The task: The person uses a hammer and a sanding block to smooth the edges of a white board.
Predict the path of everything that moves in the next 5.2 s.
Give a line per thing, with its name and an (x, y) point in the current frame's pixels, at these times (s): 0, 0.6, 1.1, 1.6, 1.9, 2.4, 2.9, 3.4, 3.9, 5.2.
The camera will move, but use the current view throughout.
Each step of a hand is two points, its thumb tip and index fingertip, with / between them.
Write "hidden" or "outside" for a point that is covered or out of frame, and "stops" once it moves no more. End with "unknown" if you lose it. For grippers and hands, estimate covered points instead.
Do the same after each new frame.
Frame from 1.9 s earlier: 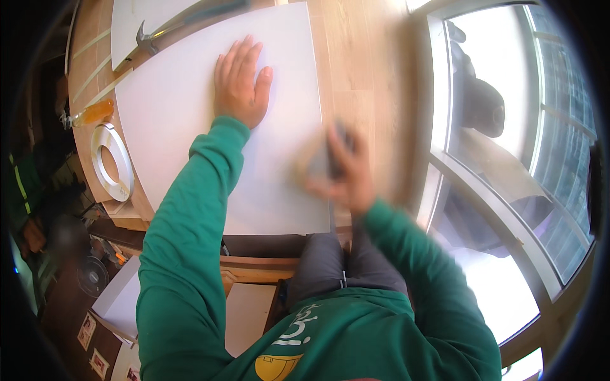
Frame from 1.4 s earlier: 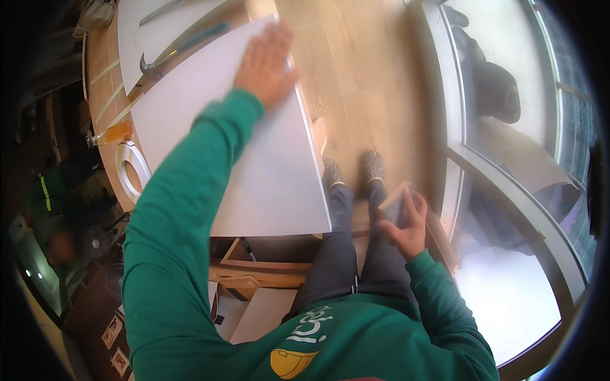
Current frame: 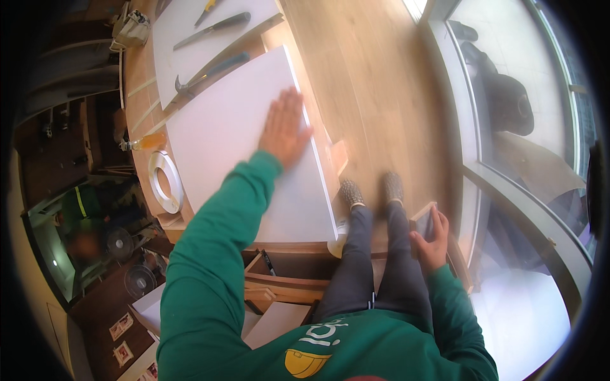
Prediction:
wooden sanding block with gray sandpaper: (425, 224) (427, 226) (433, 222) (436, 222) (436, 222) (432, 221) (428, 219) (424, 239) (412, 214) outside
left hand: (307, 128)/(299, 94) (283, 37)/(279, 44) (316, 131)/(296, 100) (340, 283)/(343, 256) (332, 235)/(321, 200) (331, 239)/(321, 198) (339, 237)/(327, 199) (339, 206)/(325, 173) (347, 178)/(325, 147) (375, 269)/(356, 277)
right hand: (411, 237)/(434, 207) (413, 238)/(437, 211) (419, 233)/(441, 208) (424, 230)/(445, 202) (425, 229)/(446, 200) unknown

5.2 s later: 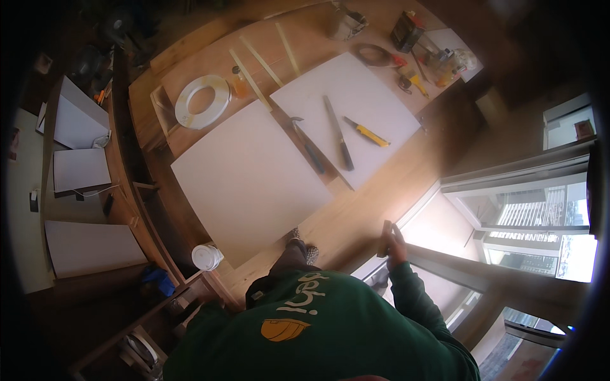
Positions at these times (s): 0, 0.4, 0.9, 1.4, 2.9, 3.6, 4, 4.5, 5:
wooden sanding block with gray sandpaper: (387, 237) (396, 163) (379, 110) (373, 112) hidden (374, 116) stops
roll of white edge banding tape: (202, 101) (202, 101) (202, 101) (202, 101) (201, 100) (173, 123) (206, 153) (313, 181) (388, 199)
left hand: (218, 296)/(203, 287) (250, 296)/(248, 288) (295, 307)/(285, 307) (303, 300)/(294, 306) (244, 150)/(224, 149) (242, 151)/(226, 152) (240, 150)/(221, 149) (230, 224)/(224, 216) (284, 313)/(272, 310)
right hand: (387, 231)/(389, 224) (388, 159)/(399, 150) (369, 119)/(378, 96) (362, 121)/(371, 98) (219, 118)/(210, 112) (180, 125)/(176, 120) (227, 155)/(219, 148) (340, 195)/(330, 184) (401, 211)/(391, 203)

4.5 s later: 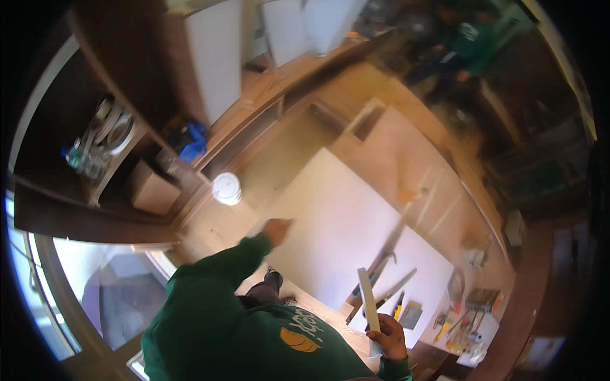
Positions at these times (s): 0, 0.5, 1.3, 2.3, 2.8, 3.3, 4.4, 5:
roll of white edge banding tape: (370, 310) (368, 370) (331, 368) (336, 378) (349, 376) (352, 375) (346, 378) (345, 376)
left hand: (286, 228)/(292, 220) (202, 288)/(199, 275) (220, 261)/(216, 249) unknown
right hand: (368, 334)/(369, 321) (359, 373)/(360, 363) (328, 366)/(324, 366) (340, 374)/(335, 371) (342, 372)/(338, 373) (340, 374)/(338, 374) (334, 377)/(330, 377) (331, 374)/(329, 375)

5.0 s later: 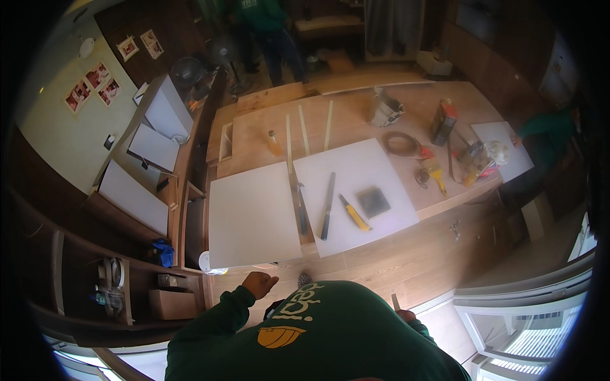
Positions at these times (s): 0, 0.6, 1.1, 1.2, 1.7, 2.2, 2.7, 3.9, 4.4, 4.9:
left hand: (276, 280)/(270, 286) (263, 277)/(255, 283) (245, 303)/(238, 304) (249, 303)/(243, 304) (255, 296)/(251, 299) (253, 297)/(250, 300) (256, 295)/(251, 297) stops

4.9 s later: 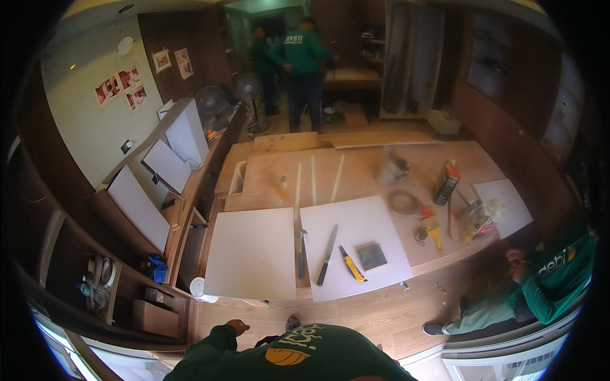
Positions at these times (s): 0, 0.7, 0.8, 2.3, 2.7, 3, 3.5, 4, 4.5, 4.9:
left hand: (251, 326)/(244, 328) (252, 326)/(245, 328) (252, 326)/(245, 328) (274, 316)/(272, 317) (349, 325)/(360, 323) (367, 332)/(371, 335) (382, 336)/(371, 344) (381, 343)/(374, 350) (381, 344)/(380, 348) (378, 337)/(373, 343)
right hand: (376, 353)/(378, 355) (376, 357)/(377, 359) (375, 358)/(376, 360) (383, 355)/(385, 357) (384, 360)/(385, 361) (383, 363)/(384, 364) (382, 366)/(382, 367) (381, 364)/(381, 365) (376, 366)/(377, 364) (376, 364)/(377, 364)

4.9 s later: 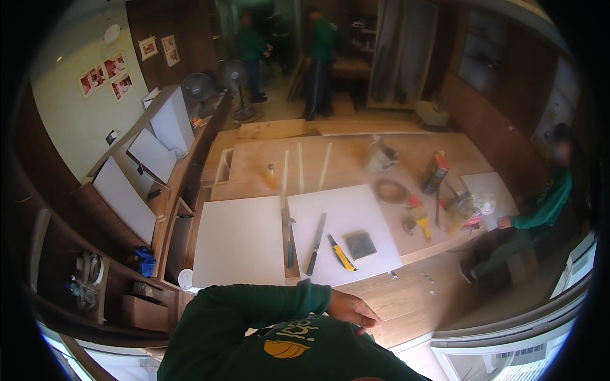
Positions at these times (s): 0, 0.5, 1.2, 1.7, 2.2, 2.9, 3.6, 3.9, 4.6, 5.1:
roll of white edge banding tape: hidden hidden hidden (370, 344) (373, 349) (338, 331) (279, 291) (189, 263) (133, 246) (126, 248)
left hand: (373, 328)/(368, 333) (375, 330)/(380, 331) (265, 293)/(263, 293) (235, 334)/(230, 325) (239, 324)/(235, 320) (239, 321)/(233, 330) (213, 292)/(214, 284) (168, 263)/(190, 271) (136, 244)/(139, 242) (135, 244)/(131, 247)
right hand: (368, 353)/(369, 353) (370, 350)/(372, 352) (365, 357)/(365, 358) (368, 348)/(369, 355) (370, 350)/(370, 356) (378, 348)/(381, 352) (282, 313)/(291, 305) (191, 296)/(196, 278) (190, 263)/(194, 249) (212, 276)/(221, 271)

